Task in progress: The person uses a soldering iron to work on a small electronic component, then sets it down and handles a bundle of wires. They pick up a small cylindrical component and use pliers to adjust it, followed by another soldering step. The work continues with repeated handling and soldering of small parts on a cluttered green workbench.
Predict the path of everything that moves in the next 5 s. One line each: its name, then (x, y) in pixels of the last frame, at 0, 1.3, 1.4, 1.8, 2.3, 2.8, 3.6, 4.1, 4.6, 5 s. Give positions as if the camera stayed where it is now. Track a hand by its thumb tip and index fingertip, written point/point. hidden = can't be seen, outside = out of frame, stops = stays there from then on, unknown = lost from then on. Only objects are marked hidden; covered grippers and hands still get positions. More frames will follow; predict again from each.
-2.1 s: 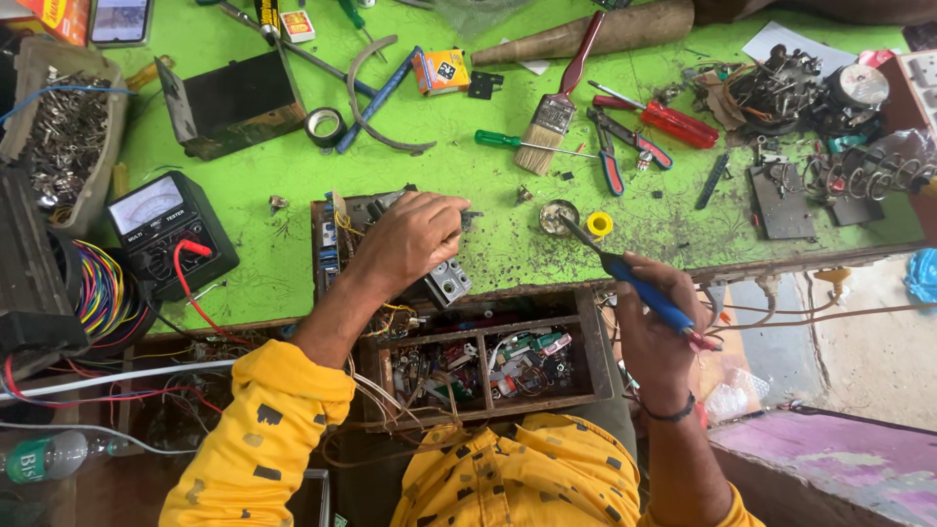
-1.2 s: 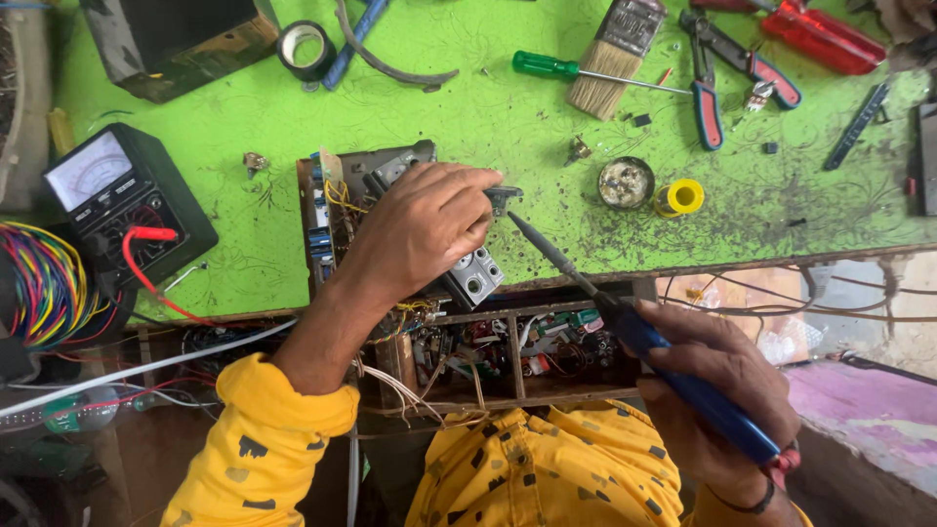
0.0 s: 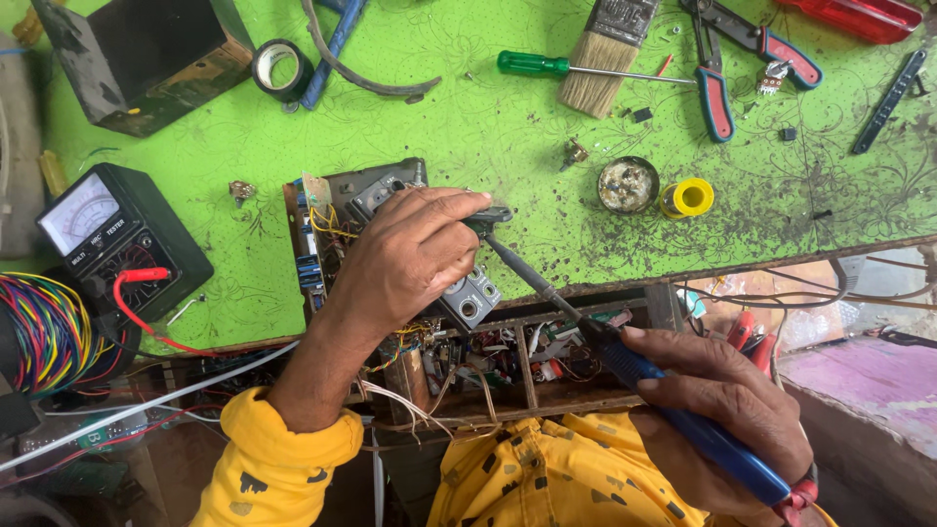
blue-handled soldering iron: (627, 363) (643, 335) (645, 329) (643, 323) (643, 324) (644, 328) (703, 344) (768, 339) (654, 156) (624, 157)
grey and black plastic faceplate: (444, 266) (456, 243) (456, 240) (457, 240) (459, 243) (458, 246) (463, 246) (455, 243) (492, 249) (510, 261)
small green circuit board module: (483, 218) (495, 186) (496, 183) (497, 182) (497, 185) (496, 187) (502, 183) (496, 174) (526, 177) (542, 187)
left hand: (474, 253)/(462, 245) (481, 222)/(482, 207) (482, 218)/(482, 205) (482, 220)/(482, 206) (485, 223)/(485, 210) (483, 226)/(484, 211) (489, 227)/(487, 210) (486, 219)/(479, 202) (521, 209)/(517, 188) (532, 221)/(533, 205)
right hand: (631, 406)/(654, 380) (654, 380)/(675, 358) (653, 373)/(671, 352) (653, 369)/(666, 344) (653, 366)/(666, 343) (653, 371)/(667, 345) (714, 394)/(743, 365) (766, 378)/(797, 355) (562, 223)/(572, 200) (566, 220)/(562, 207)

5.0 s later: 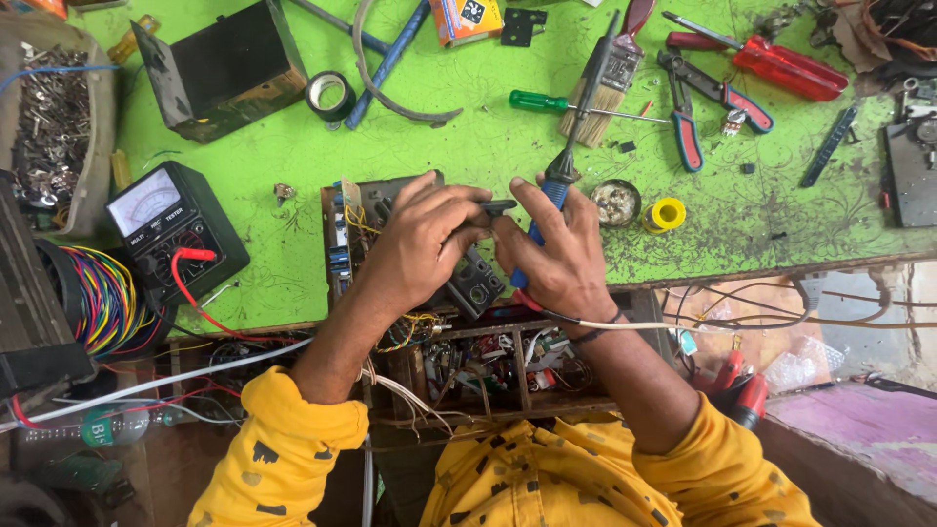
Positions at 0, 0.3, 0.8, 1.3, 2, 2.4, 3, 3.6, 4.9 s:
blue-handled soldering iron: (553, 193) (572, 197) (709, 175) (601, 240) (588, 238) (590, 242) (619, 224) (578, 206) (729, 339)
small round flux tin: (615, 203) (615, 203) (625, 211) (535, 255) (527, 260) (529, 262) hidden hidden (570, 255)
grey and black plastic faceplate: (457, 266) (465, 268) (471, 277) (484, 289) (477, 301) (481, 302) (484, 287) stops
small green circuit board module: (488, 209) (494, 212) (486, 226) (505, 227) (500, 234) (504, 237) (505, 239) (506, 234) (495, 225)
left hand: (477, 236)/(479, 223) (488, 232)/(484, 221) (497, 237)/(491, 233) (508, 246)/(503, 238) (506, 252)/(503, 242) (511, 253)/(505, 242) (509, 255)/(502, 244) (505, 251)/(499, 238) (498, 248)/(483, 244)
right hand: (507, 239)/(503, 227) (509, 235)/(510, 225) (600, 248)/(652, 217) (512, 295)/(551, 232) (503, 300)/(541, 239) (507, 306)/(540, 245) (549, 270)/(557, 243) (521, 253)/(527, 239) (732, 375)/(766, 343)

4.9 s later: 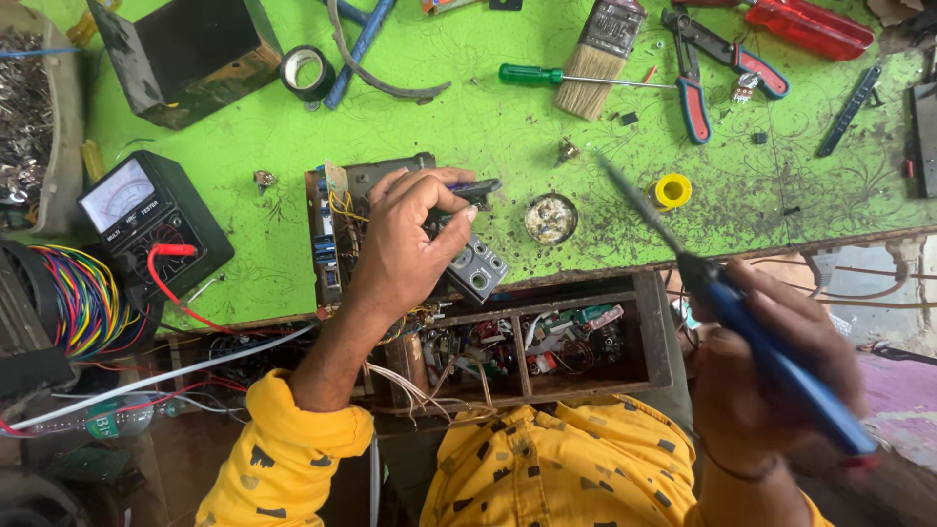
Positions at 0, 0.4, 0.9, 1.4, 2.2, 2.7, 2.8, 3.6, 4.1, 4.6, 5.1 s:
blue-handled soldering iron: (720, 300) (659, 307) (633, 281) (627, 278) (646, 287) (644, 287) (643, 288) (649, 289) (654, 290) (601, 202) (567, 157)
right hand: (724, 338)/(760, 302) (685, 337)/(693, 304) (658, 300)/(660, 276) (653, 296)/(652, 275) (677, 311)/(679, 287) (674, 314)/(679, 290) (674, 313)/(678, 289) (681, 317)/(682, 291) (684, 315)/(684, 293) (521, 266)/(527, 232) (494, 228)/(501, 182)

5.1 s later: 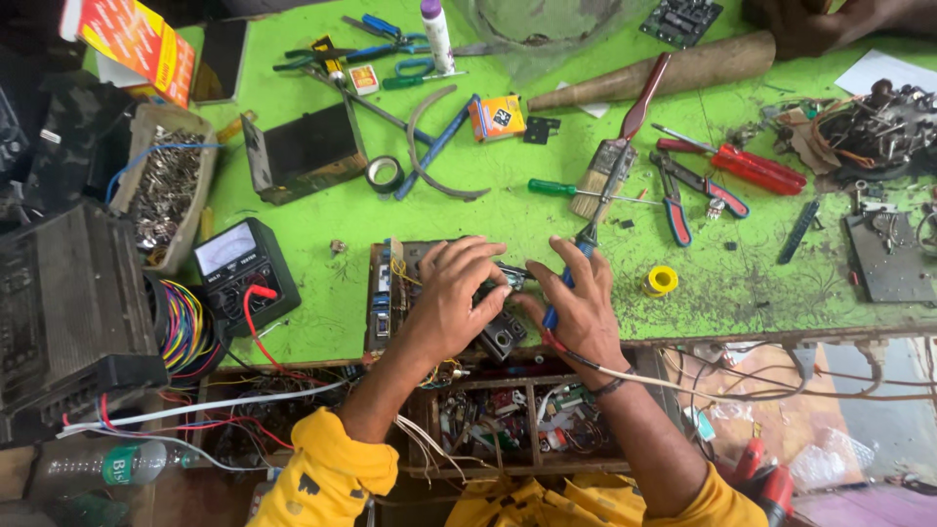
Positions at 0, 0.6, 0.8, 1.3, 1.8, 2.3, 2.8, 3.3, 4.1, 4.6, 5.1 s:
grey and black plastic faceplate: (488, 321) (471, 300) (471, 300) (471, 300) (500, 318) (497, 313) (494, 312) (504, 303) (501, 302) (486, 300) (499, 312)
small green circuit board module: (504, 274) (493, 269) (495, 269) (495, 267) (510, 272) (506, 271) (511, 274) (523, 273) (524, 282) (512, 275) (507, 265)
left hand: (506, 294)/(498, 282) (419, 297)/(416, 271) (434, 304)/(419, 269) (450, 301)/(431, 286) (510, 289)/(500, 267) (502, 290)/(495, 276) (498, 292)/(495, 281) (511, 270)/(513, 255) (514, 265)/(511, 261) (493, 262)/(489, 252) (503, 296)/(512, 287)

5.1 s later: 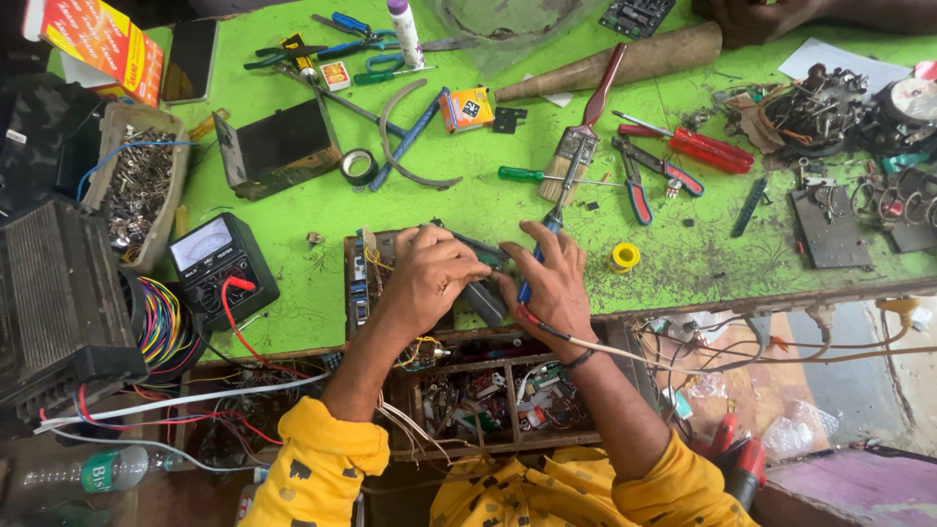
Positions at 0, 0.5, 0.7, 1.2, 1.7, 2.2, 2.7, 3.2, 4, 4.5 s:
blue-handled soldering iron: (550, 225) (547, 222) (544, 222) (542, 236) (572, 235) (592, 299) (600, 355) (588, 352) (578, 347) (577, 342)
left hand: (477, 278)/(486, 269) (485, 270)/(478, 264) (478, 272)/(471, 265) (480, 269)/(474, 267) (482, 270)/(469, 265) stops
right hand: (502, 280)/(504, 247) (500, 272)/(498, 234) (500, 274)/(496, 235) (506, 280)/(495, 266) (516, 266)/(524, 243) (568, 328)/(580, 296) (606, 381)/(616, 358) (594, 375)/(602, 355) (584, 371)/(591, 350) (582, 364)/(589, 344)

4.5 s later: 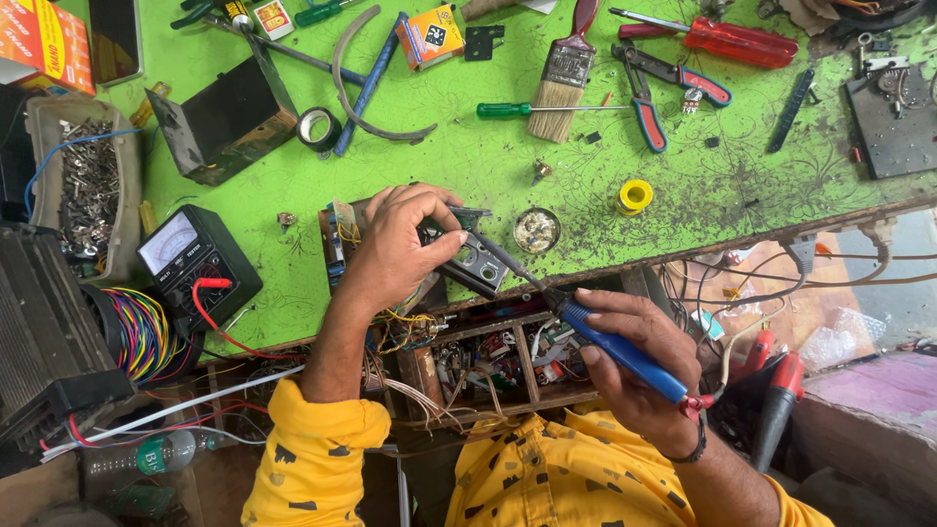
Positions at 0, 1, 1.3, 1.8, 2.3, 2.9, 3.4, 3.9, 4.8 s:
blue-handled soldering iron: (578, 318) (577, 315) (571, 313) (572, 313) (585, 317) (714, 328) hidden hidden hidden
grey and black plastic faceplate: (460, 258) (460, 258) (458, 256) (458, 256) (457, 256) (463, 247) (470, 249) (468, 212) (468, 212)
small green circuit board module: (463, 218) (463, 218) (461, 218) (461, 218) (460, 216) (471, 207) (440, 214) (410, 222) (410, 222)
looped brown wire: hidden hidden hidden hidden hidden hidden hidden (367, 489) (419, 489)
left hand: (462, 240)/(449, 236) (462, 242)/(448, 237) (459, 241)/(446, 236) (459, 241)/(445, 236) (458, 240)/(444, 234) (475, 223)/(464, 210) (443, 300)/(417, 250) outside (457, 418)/(460, 406)
right hand: (586, 343)/(592, 319) (583, 340)/(592, 317) (582, 339)/(589, 315) (579, 339)/(588, 315) (592, 343)/(601, 319) (740, 370)/(753, 334) unknown

